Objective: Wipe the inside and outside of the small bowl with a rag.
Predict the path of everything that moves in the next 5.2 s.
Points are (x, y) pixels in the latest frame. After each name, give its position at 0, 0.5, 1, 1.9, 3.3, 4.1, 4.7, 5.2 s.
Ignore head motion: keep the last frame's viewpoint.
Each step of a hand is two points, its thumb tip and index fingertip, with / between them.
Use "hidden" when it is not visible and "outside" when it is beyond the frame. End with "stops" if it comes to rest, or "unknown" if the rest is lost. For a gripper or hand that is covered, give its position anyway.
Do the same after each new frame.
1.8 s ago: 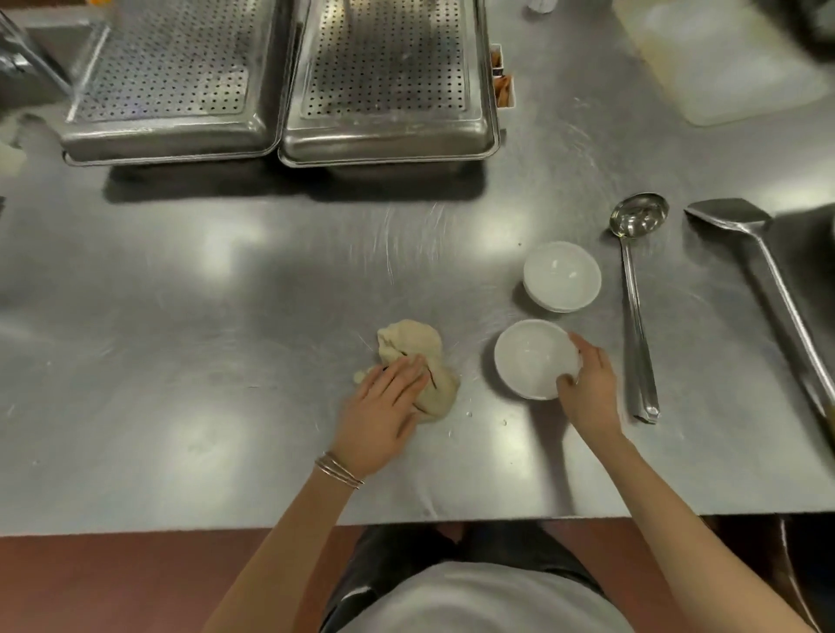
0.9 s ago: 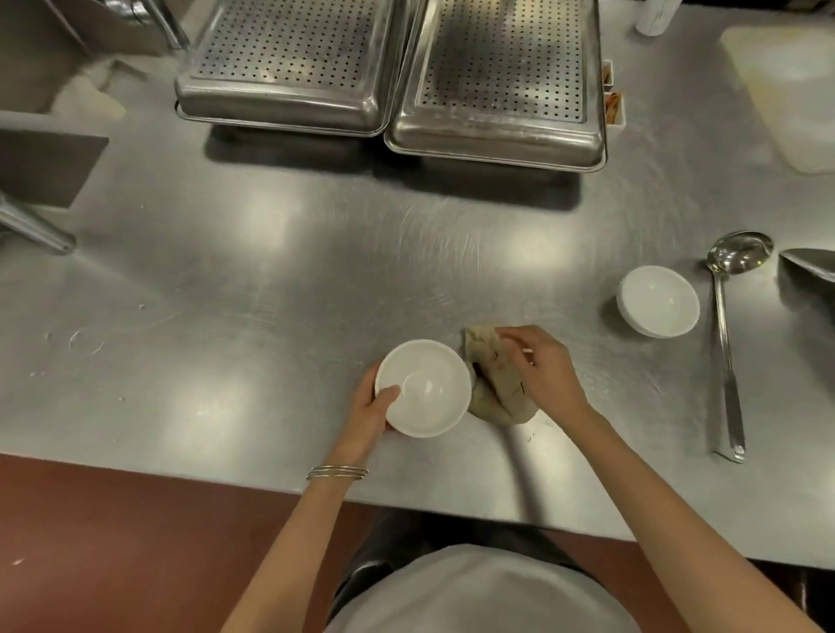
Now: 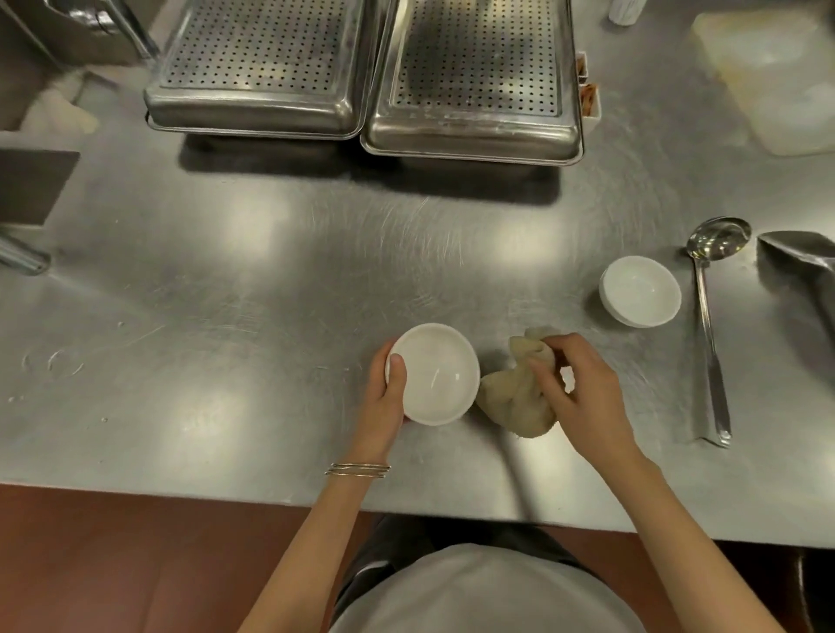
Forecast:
small white bowl: (433, 373) (446, 388) (422, 380) (449, 381) (458, 390) (456, 375) (465, 378) (469, 360)
beige rag: (522, 389) (475, 363) (509, 396) (475, 413) (486, 425) (490, 418) (494, 417) (485, 415)
left hand: (395, 351)/(403, 334) (432, 354)/(437, 347) (393, 354)/(397, 344) (425, 361)/(419, 348) (446, 381)/(430, 350) (436, 386)/(443, 332) (435, 397)/(456, 337) (447, 391)/(434, 338)
right hand: (529, 357)/(528, 349) (452, 399)/(443, 391) (498, 376)/(508, 373) (440, 421)/(487, 348) (458, 397)/(487, 368) (461, 390)/(485, 357) (467, 391)/(487, 351) (464, 382)/(493, 361)

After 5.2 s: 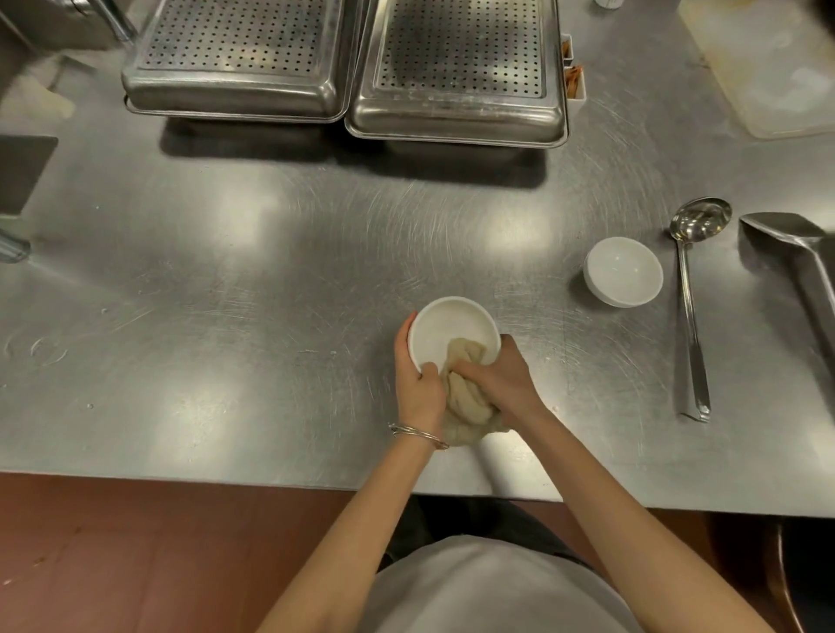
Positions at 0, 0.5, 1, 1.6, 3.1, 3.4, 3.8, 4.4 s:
small white bowl: (454, 339) (460, 349) (455, 354) (457, 358) (444, 344) (439, 349) (436, 337) (448, 332)
beige rag: (471, 394) (482, 396) (490, 398) (503, 398) (490, 371) (491, 373) (483, 376) (494, 386)
left hand: (432, 370)/(419, 317) (433, 363)/(446, 312) (421, 367)/(433, 312) (457, 407)/(458, 380) (425, 345)/(432, 330) (426, 345)/(424, 325) (426, 335)/(422, 319) (431, 339)/(433, 311)
right hand: (449, 360)/(478, 340) (463, 360)/(481, 329) (472, 372)/(478, 343) (476, 358)/(485, 359) (500, 332)/(492, 312) (503, 337)/(496, 314) (492, 347)/(493, 318) (499, 341)/(485, 330)

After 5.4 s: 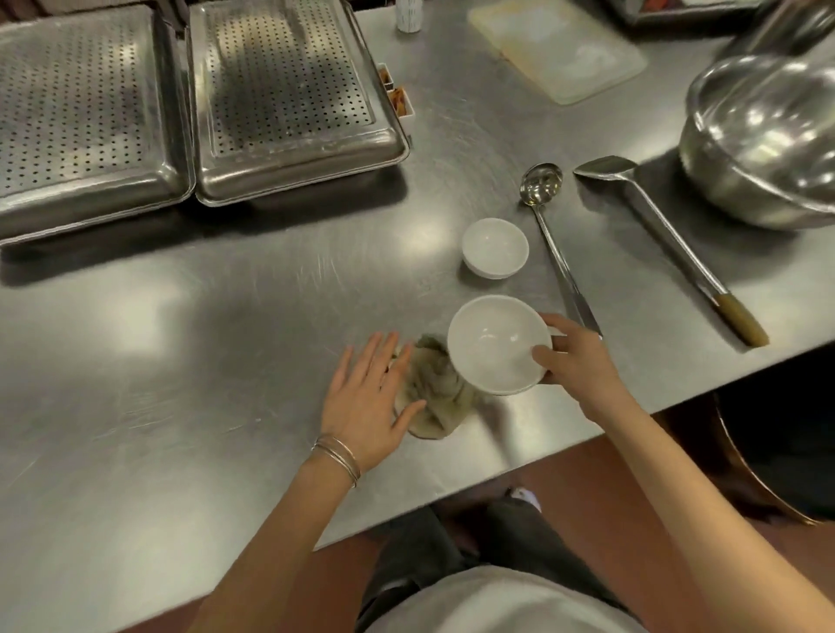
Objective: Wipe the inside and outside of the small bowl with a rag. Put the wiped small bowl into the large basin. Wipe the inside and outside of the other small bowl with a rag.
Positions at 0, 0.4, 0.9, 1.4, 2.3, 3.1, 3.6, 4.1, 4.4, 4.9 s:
small white bowl: (498, 345) (705, 368) outside outside (750, 180) (751, 170) stops
left hand: (421, 392)/(401, 348) (626, 376)/(595, 340) (806, 327)/(766, 294) (824, 199)/(788, 177) (791, 202)/(770, 196) (797, 199)/(769, 177) (667, 366)/(637, 333) (527, 411)/(493, 385) (476, 399)/(446, 373) (415, 412)/(413, 375)
right hand: (535, 353)/(526, 318) (751, 378)/(740, 343) outside outside (790, 174)/(769, 165) outside/(831, 138) (728, 329)/(699, 302) (578, 371)/(551, 342) (514, 347)/(495, 334) (455, 360)/(443, 347)

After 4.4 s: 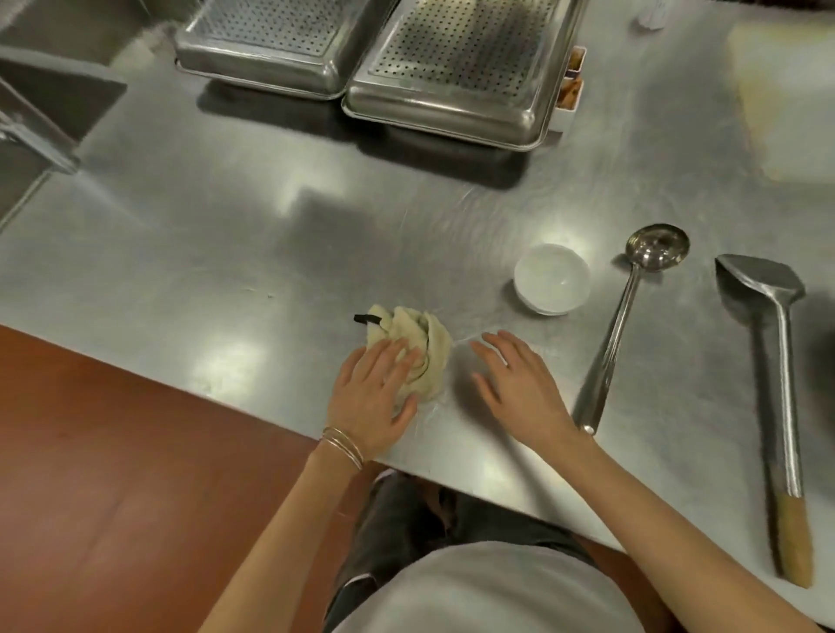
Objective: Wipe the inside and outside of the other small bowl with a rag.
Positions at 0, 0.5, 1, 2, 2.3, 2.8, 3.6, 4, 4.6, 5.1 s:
small white bowl: (552, 279) (552, 279) (552, 279) (428, 298) (431, 302) (416, 301) (413, 310) (421, 320) stops
beige rag: (410, 348) (413, 364) (497, 382) (462, 367) (458, 370) (446, 362) (452, 365) (455, 355) (460, 361) (452, 365)
left hand: (413, 392)/(410, 355) (370, 369)/(391, 340) (478, 311)/(499, 291) (391, 308)/(392, 289) (412, 308)/(406, 281) (396, 314)/(400, 277) (389, 325)/(391, 285) (399, 330)/(405, 292) (407, 337)/(403, 293) (408, 321)/(415, 283)
right hand: (478, 373)/(479, 353) (432, 352)/(432, 335) (555, 375)/(558, 362) (481, 317)/(478, 305) (451, 323)/(458, 309) (448, 311)/(446, 296) (463, 327)/(465, 312) (435, 317)/(463, 287) (471, 309)/(496, 299) (447, 305)/(461, 267)

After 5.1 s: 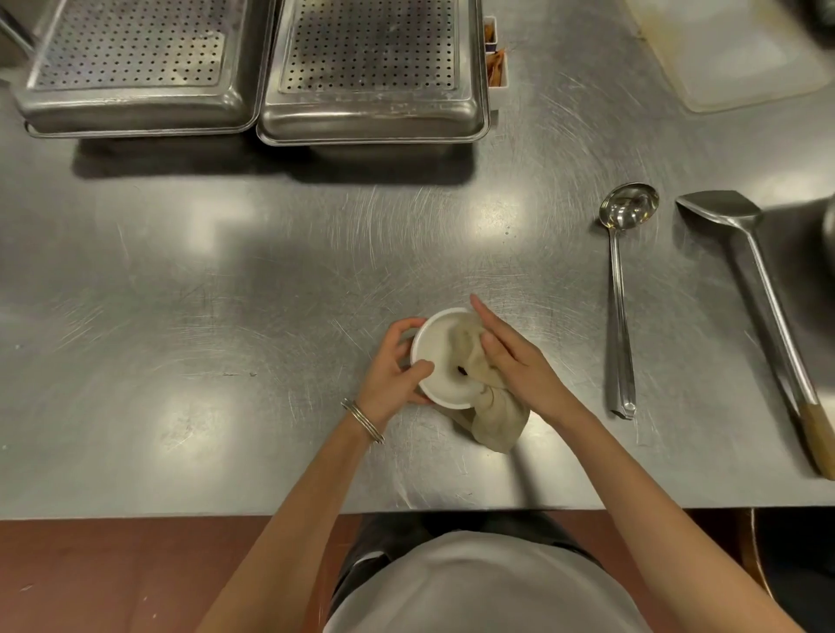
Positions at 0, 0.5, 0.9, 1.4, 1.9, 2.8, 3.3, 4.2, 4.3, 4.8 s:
small white bowl: (451, 358) (460, 357) (460, 361) (455, 374) (453, 372) (454, 376) (455, 367) (478, 345) (474, 348) (448, 355)
beige rag: (488, 392) (478, 405) (492, 410) (503, 417) (503, 414) (505, 414) (500, 414) (517, 403) (517, 404) (512, 385)
left hand: (432, 364)/(427, 322) (440, 353)/(430, 316) (429, 357)/(448, 313) (440, 373)/(454, 323) (441, 387)/(450, 326) (436, 388)/(457, 329) (437, 387)/(448, 324) (470, 395)/(470, 364) (468, 390)/(467, 378) (457, 386)/(448, 383)
right hand: (473, 336)/(474, 292) (451, 372)/(486, 306) (461, 379)/(471, 321) (460, 384)/(463, 329) (461, 379)/(468, 338) (459, 381)/(466, 337) (451, 372)/(470, 332) (490, 342)/(491, 316) (486, 345)/(487, 319) (510, 320)/(517, 305)

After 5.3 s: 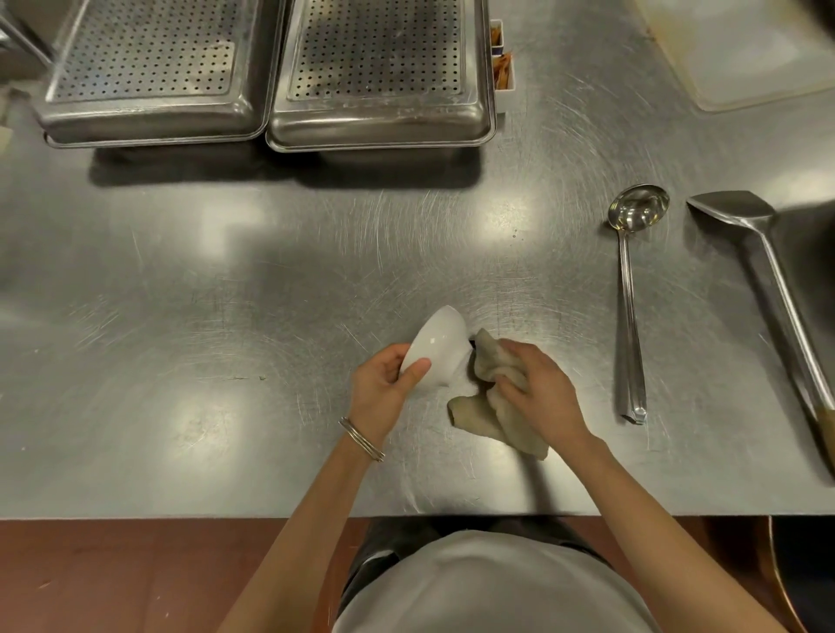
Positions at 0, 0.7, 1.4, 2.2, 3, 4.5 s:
small white bowl: (437, 346) (449, 347) (470, 360) (446, 353) (412, 356) (497, 380)
beige rag: (502, 398) (496, 370) (501, 391) (499, 400) (458, 395) (512, 451)
left hand: (423, 363)/(426, 352) (436, 363)/(439, 350) (477, 380)/(481, 343) (430, 355)/(439, 330) (416, 347)/(422, 337) (430, 391)/(426, 335)
right hand: (498, 376)/(499, 341) (490, 324)/(487, 299) (489, 347)/(487, 310) (495, 356)/(487, 322) (445, 400)/(443, 357) (529, 397)/(527, 369)

